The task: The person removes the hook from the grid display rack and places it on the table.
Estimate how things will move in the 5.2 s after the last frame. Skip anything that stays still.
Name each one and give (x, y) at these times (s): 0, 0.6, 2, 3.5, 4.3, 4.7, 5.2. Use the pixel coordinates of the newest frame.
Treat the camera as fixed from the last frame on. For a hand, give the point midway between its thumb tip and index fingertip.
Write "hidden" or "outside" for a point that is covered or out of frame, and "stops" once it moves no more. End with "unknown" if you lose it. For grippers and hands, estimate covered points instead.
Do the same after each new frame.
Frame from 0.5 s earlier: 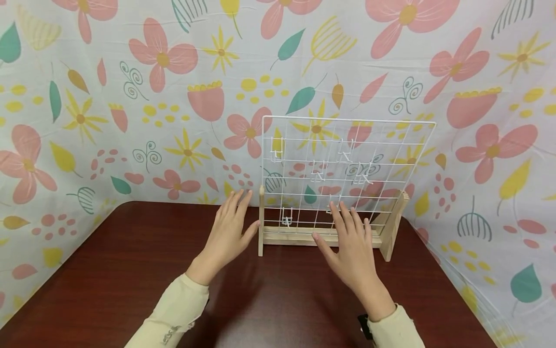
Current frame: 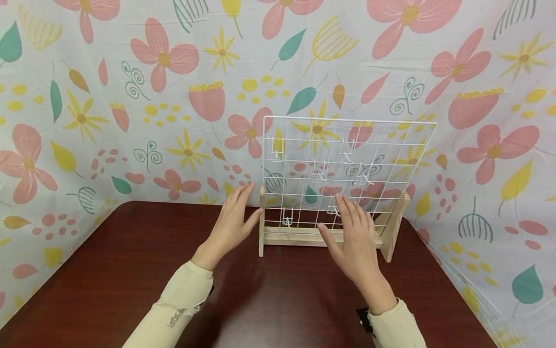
left hand: (267, 197) (268, 187) (274, 185) stops
right hand: (337, 210) (356, 195) (376, 178) (375, 179) (376, 176) (377, 178) (377, 182)

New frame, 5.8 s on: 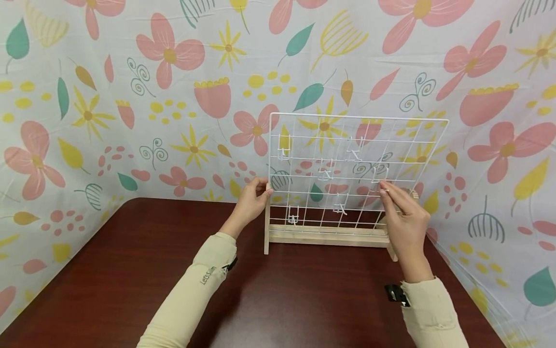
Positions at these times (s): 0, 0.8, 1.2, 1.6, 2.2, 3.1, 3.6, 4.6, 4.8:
white wire hook: (382, 179) (391, 191) (394, 197) (395, 206) (392, 213) (385, 224) (380, 234) (372, 247) (371, 250)
right hand: (390, 187) (401, 199) (405, 204) (406, 213) (404, 222) (397, 233) (394, 248) (389, 260) (386, 262)

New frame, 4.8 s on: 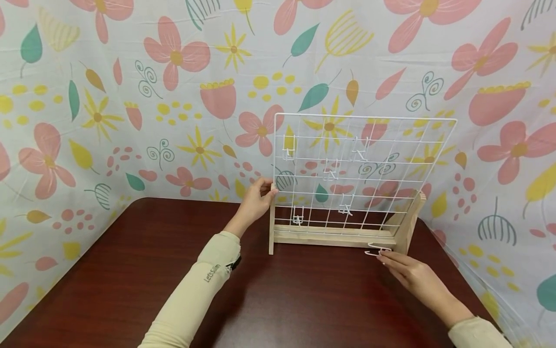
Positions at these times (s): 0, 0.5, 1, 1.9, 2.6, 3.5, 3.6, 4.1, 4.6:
white wire hook: (377, 251) (376, 255) (375, 257) (373, 261) (368, 263) (380, 270) stops
right hand: (392, 264) (390, 266) (389, 268) (382, 275) (385, 279) (385, 270) (385, 268) (374, 251) (378, 228)

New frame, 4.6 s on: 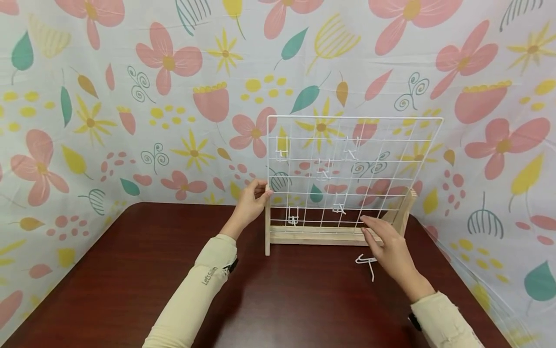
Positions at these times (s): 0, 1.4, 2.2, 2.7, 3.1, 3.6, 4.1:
right hand: (371, 226) (349, 209) (346, 210) (346, 206) (348, 206) (351, 207) (353, 211)

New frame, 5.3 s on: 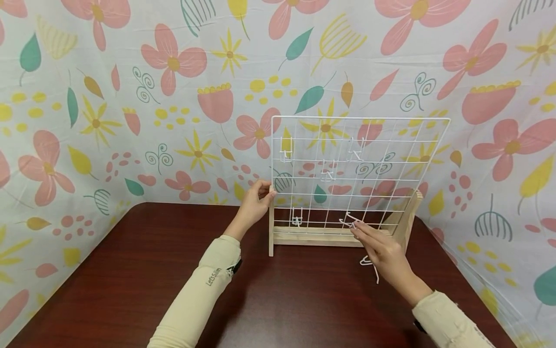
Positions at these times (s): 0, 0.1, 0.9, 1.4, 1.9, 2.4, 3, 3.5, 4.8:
white wire hook: (349, 221) (349, 222) (353, 235) (351, 245) (348, 250) (345, 255) (345, 259) (345, 261) (345, 264)
right hand: (364, 235) (364, 237) (370, 250) (368, 255) (364, 260) (359, 264) (355, 270) (353, 278) (357, 270)

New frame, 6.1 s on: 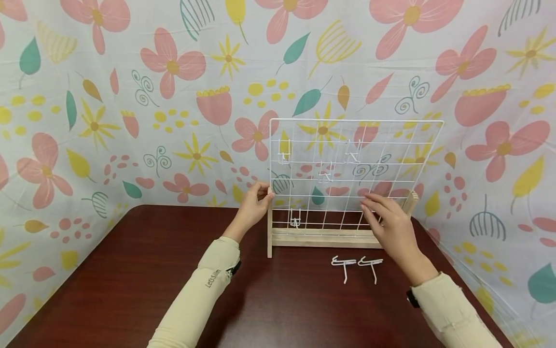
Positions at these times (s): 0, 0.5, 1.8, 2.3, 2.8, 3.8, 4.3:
white wire hook: (353, 153) (353, 153) (353, 153) (353, 151) (355, 149) (352, 164) (346, 181)
right hand: (370, 204) (367, 180) (362, 157) (362, 156) (361, 155) (361, 172) (357, 190)

